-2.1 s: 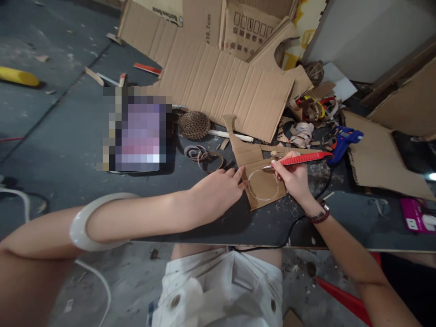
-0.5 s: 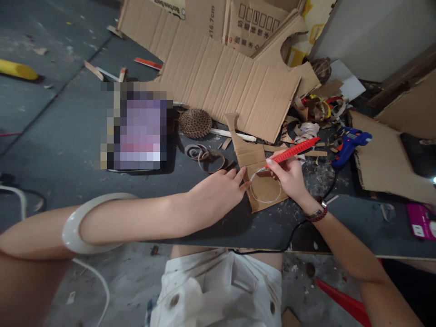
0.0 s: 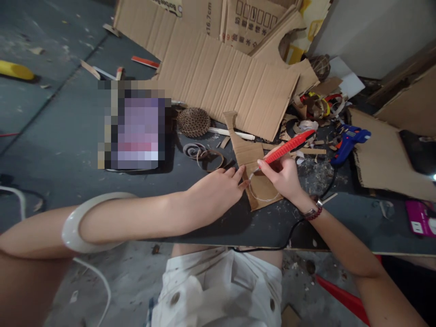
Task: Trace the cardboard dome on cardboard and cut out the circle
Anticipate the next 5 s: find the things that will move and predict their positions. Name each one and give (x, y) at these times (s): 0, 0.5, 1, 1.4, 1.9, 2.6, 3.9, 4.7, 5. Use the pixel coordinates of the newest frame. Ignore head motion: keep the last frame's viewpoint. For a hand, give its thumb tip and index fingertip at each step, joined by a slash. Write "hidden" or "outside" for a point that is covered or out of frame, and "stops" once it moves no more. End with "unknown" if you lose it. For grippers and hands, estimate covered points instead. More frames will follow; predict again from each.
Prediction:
red utility knife: (285, 150) (289, 148) (288, 150) (290, 147) (289, 154) (294, 150) stops
right hand: (259, 162)/(265, 164) (264, 156)/(271, 162) (261, 161)/(267, 166) (265, 156)/(271, 162) (261, 164)/(267, 166) (266, 158)/(271, 164) (268, 158)/(273, 164) (269, 154)/(275, 160) (269, 154)/(275, 160)

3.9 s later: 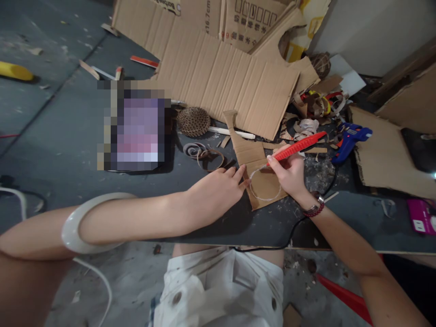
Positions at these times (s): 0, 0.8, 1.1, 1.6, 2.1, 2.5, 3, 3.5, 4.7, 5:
red utility knife: (296, 148) (297, 147) (296, 147) (297, 148) (295, 147) (294, 147) (292, 151) (289, 151) (282, 147) (282, 144)
right hand: (268, 157)/(274, 163) (270, 153)/(276, 159) (269, 153)/(276, 159) (268, 156)/(274, 163) (268, 154)/(273, 162) (267, 155)/(273, 161) (263, 161)/(269, 167) (264, 160)/(268, 164) (259, 160)/(266, 163) (262, 157)/(266, 159)

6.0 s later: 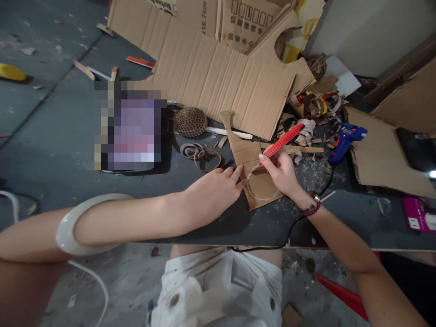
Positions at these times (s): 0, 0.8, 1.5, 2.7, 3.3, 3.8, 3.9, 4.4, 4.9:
left hand: (226, 194)/(246, 180) (226, 195)/(247, 179) (217, 206)/(245, 182) stops
right hand: (260, 156)/(264, 159) (259, 158)/(265, 160) (257, 158)/(261, 160) (257, 161)/(261, 162) (254, 164)/(260, 163) (257, 159)/(261, 159) stops

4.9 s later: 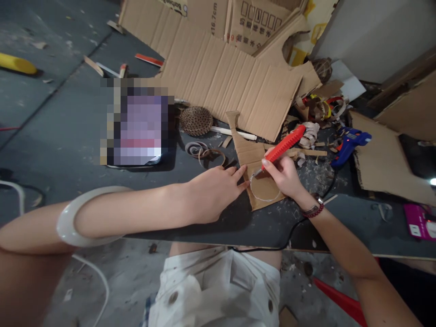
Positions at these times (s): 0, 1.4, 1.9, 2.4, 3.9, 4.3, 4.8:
red utility knife: (283, 147) (284, 146) (281, 143) (304, 149) (292, 181) (291, 182) (290, 185)
cardboard piece with traced circle: (256, 168) (256, 168) (256, 168) hidden (234, 160) stops
right hand: (263, 160)/(265, 161) (264, 158)/(266, 160) (260, 161)/(263, 159) (284, 147)/(290, 158) (263, 176)/(256, 174) stops

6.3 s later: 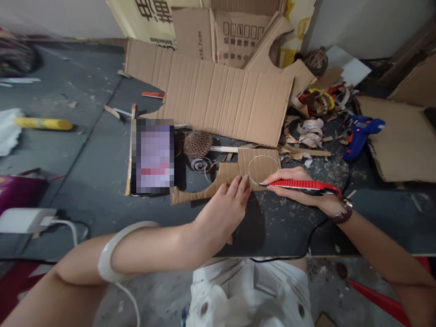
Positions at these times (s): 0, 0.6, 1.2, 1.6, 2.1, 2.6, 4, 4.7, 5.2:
red utility knife: (302, 186) (302, 176) (301, 177) (303, 176) (302, 178) (306, 178) stops
right hand: (272, 188)/(264, 186) (273, 184)/(266, 183) (273, 186)/(265, 184) (274, 185)/(267, 183) (270, 185)/(266, 184) (272, 178)/(273, 185) (272, 178)/(274, 185) stops

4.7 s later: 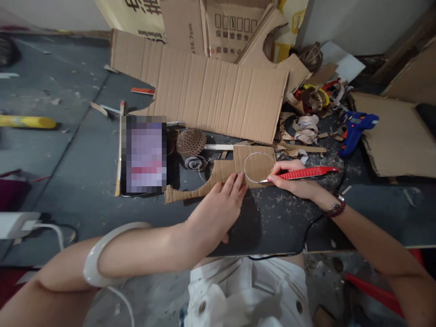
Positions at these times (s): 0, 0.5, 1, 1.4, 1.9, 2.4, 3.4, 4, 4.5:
red utility knife: (302, 174) (302, 171) (305, 167) (304, 170) (305, 170) (306, 182) (305, 170) (307, 185) (301, 164)
right hand: (268, 178)/(271, 184) (268, 176)/(272, 182) (271, 172)/(276, 180) (270, 175)/(275, 182) (270, 174)/(275, 181) (270, 183)/(275, 188) (271, 176)/(276, 181) (270, 185)/(275, 188) (266, 173)/(277, 178)

